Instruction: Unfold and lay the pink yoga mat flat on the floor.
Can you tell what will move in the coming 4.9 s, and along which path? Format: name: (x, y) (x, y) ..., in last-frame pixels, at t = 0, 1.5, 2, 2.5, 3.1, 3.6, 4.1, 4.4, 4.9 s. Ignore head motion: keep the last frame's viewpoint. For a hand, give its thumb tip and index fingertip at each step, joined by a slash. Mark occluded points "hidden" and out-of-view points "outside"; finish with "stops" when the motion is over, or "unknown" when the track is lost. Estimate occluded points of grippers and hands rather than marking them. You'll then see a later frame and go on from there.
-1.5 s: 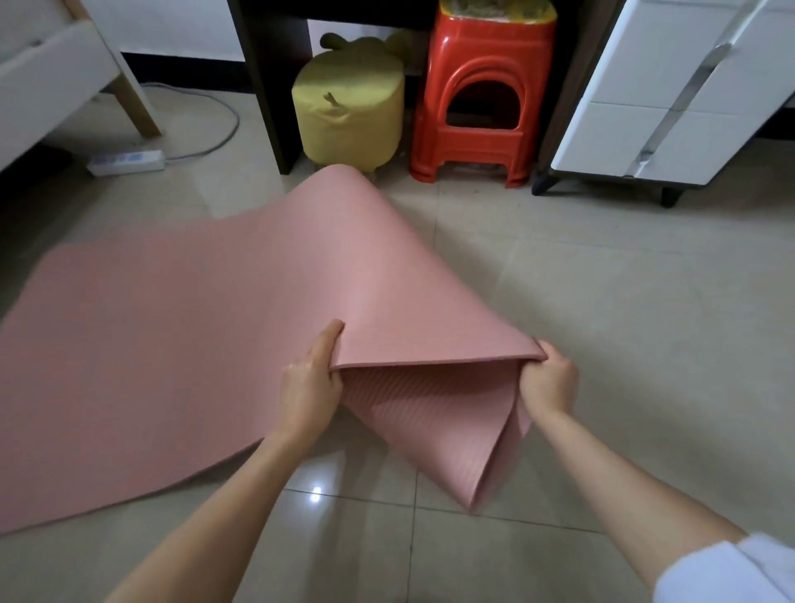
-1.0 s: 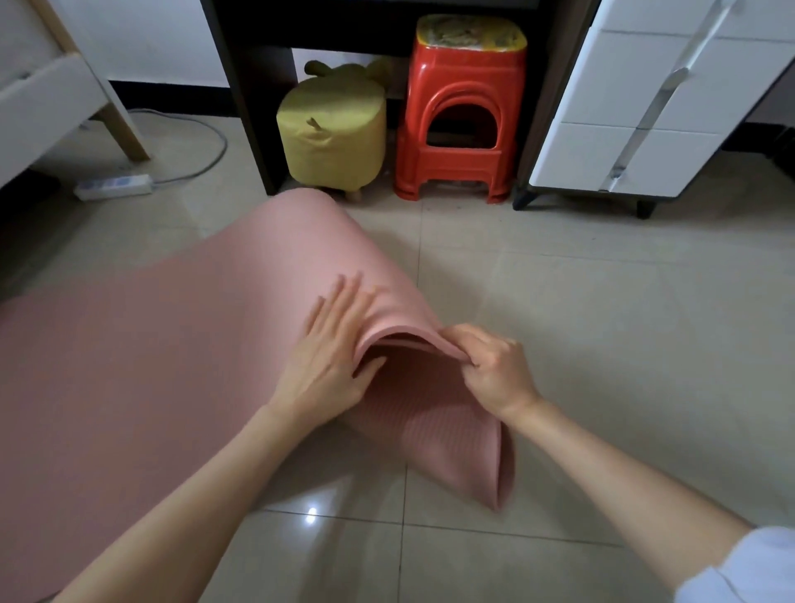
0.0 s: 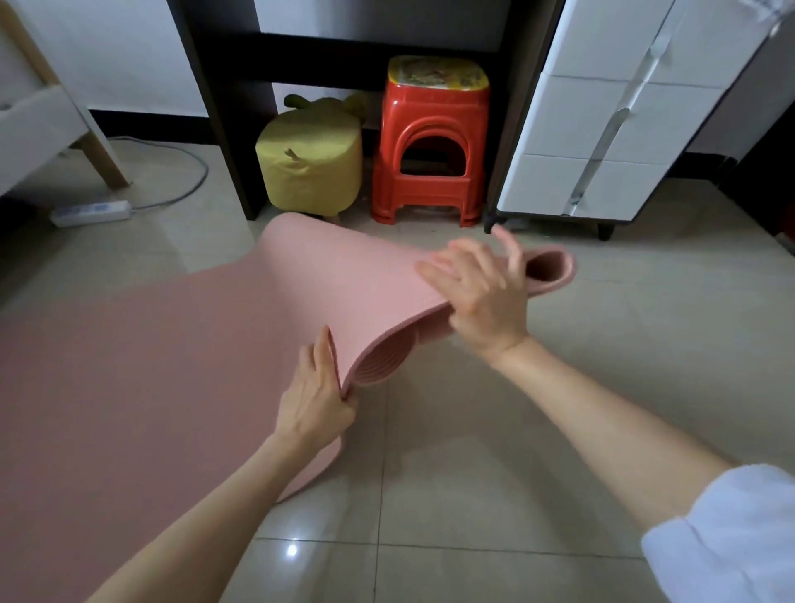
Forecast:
pink yoga mat: (211, 367) (194, 359) (185, 384) (259, 353) (399, 359) (489, 441) (581, 531) stops
left hand: (351, 391)/(325, 324) (331, 288)/(295, 284) (293, 369)/(267, 339) (358, 353)/(341, 319) (574, 425)/(510, 379) (708, 601)/(689, 518) outside outside outside
right hand: (466, 276)/(427, 260) (412, 422)/(365, 405) (449, 427)/(459, 438) (520, 397)/(526, 395) (744, 563)/(749, 562) outside outside outside outside

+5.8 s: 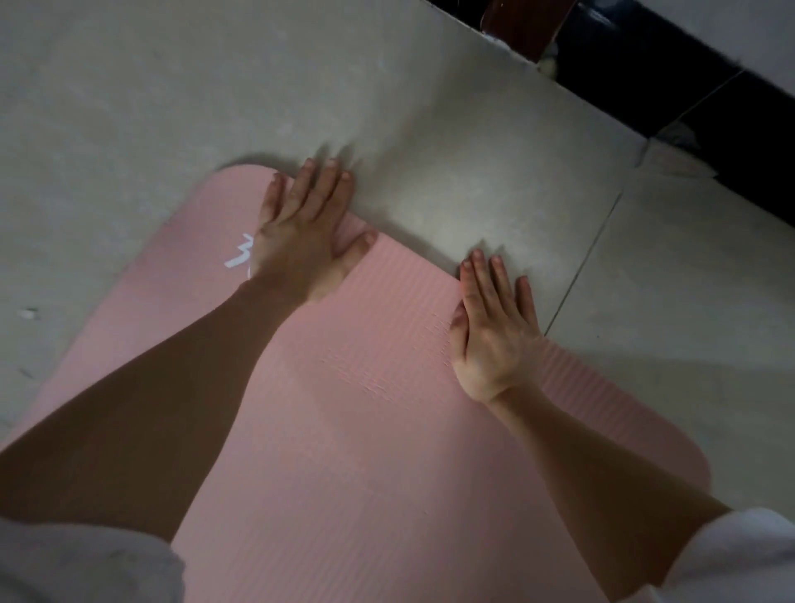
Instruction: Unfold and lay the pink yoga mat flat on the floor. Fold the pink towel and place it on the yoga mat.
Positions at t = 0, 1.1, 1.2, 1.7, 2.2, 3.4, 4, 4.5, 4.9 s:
left hand: (368, 231)/(343, 168) (436, 338)/(433, 291) (444, 352)/(433, 301) (514, 568)/(475, 475) outside outside outside unknown
right hand: (466, 308)/(470, 265) (525, 377)/(525, 336) (550, 417)/(558, 368) (555, 485)/(564, 438) outside outside outside unknown

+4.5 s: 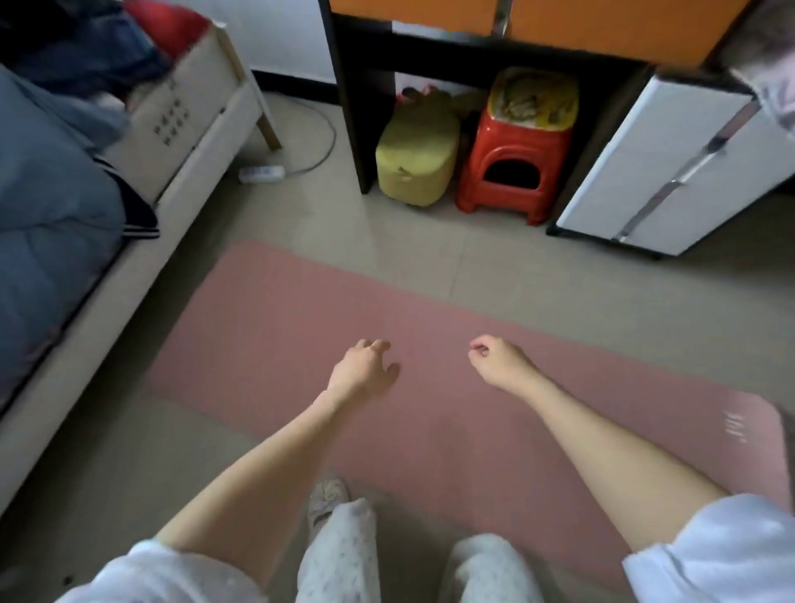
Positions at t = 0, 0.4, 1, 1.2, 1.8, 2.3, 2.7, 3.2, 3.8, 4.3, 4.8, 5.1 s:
pink towel with striped edges: (768, 68) (768, 68) (768, 68) (768, 68) (768, 68) (768, 68) (785, 71) outside outside outside outside outside
left hand: (396, 363)/(387, 341) (641, 197)/(600, 177) outside outside outside outside outside/(764, 3) outside outside outside outside outside
right hand: (472, 351)/(471, 346) outside/(765, 240) outside outside outside outside outside outside outside outside outside outside

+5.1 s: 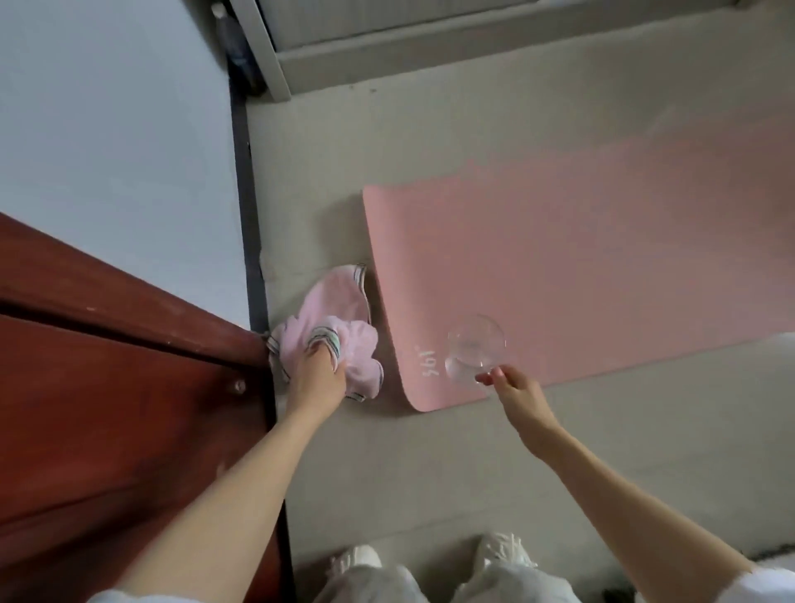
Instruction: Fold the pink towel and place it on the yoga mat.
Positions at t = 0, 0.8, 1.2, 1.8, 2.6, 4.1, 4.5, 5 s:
pink towel with striped edges: (333, 333) (334, 341) (318, 325) (499, 173) (616, 360) (557, 386) (584, 377) (600, 379)
clear glass mug: (475, 351) (408, 390) stops
left hand: (337, 353)/(340, 337) (325, 374)/(318, 363) (288, 322)/(286, 314) (474, 161)/(477, 183) (567, 315)/(566, 324) (491, 404)/(480, 405) (531, 334)/(539, 333) (562, 303)/(565, 310)
right hand: (495, 370)/(477, 376) (426, 401)/(422, 411) (388, 353)/(391, 322) (504, 221)/(499, 210) (681, 388)/(690, 363) (609, 465)/(605, 466) (680, 424)/(665, 436) (734, 405)/(715, 412)

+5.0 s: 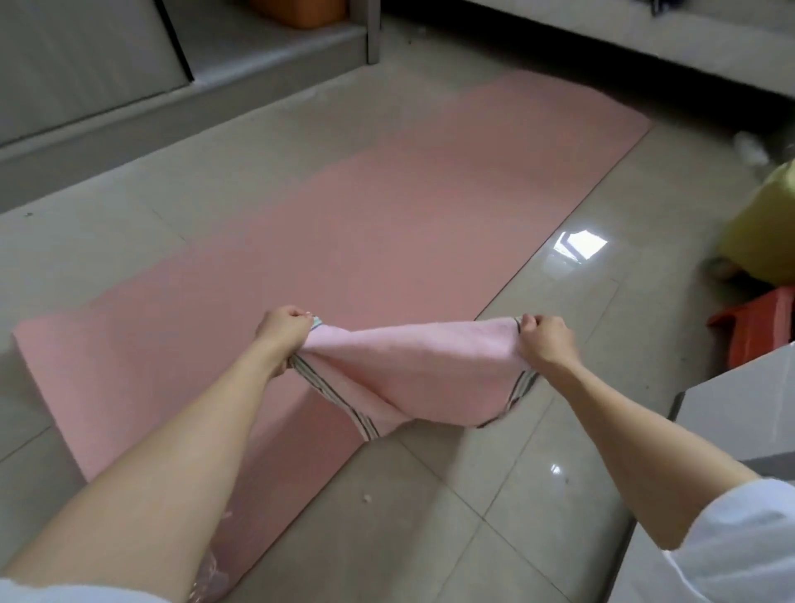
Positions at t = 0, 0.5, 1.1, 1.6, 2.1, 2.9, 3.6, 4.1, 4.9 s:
pink towel with striped edges: (416, 370) (429, 114) (404, 410) (403, 451) (405, 427) (402, 425) (399, 449) (392, 449) (410, 495)
left hand: (312, 312)/(319, 317) outside (303, 479)/(305, 473) (323, 376)/(311, 368) (324, 316)/(320, 317) (352, 567)/(379, 494) (339, 500)/(336, 503) (314, 393)/(308, 388) (342, 481)/(339, 469)
right hand: (528, 313)/(523, 332) (624, 27)/outside (524, 464)/(526, 476) (484, 382)/(485, 377) (490, 331)/(487, 336) (472, 579)/(439, 513) (490, 494)/(493, 503) (473, 396)/(472, 391) (459, 425)/(462, 420)

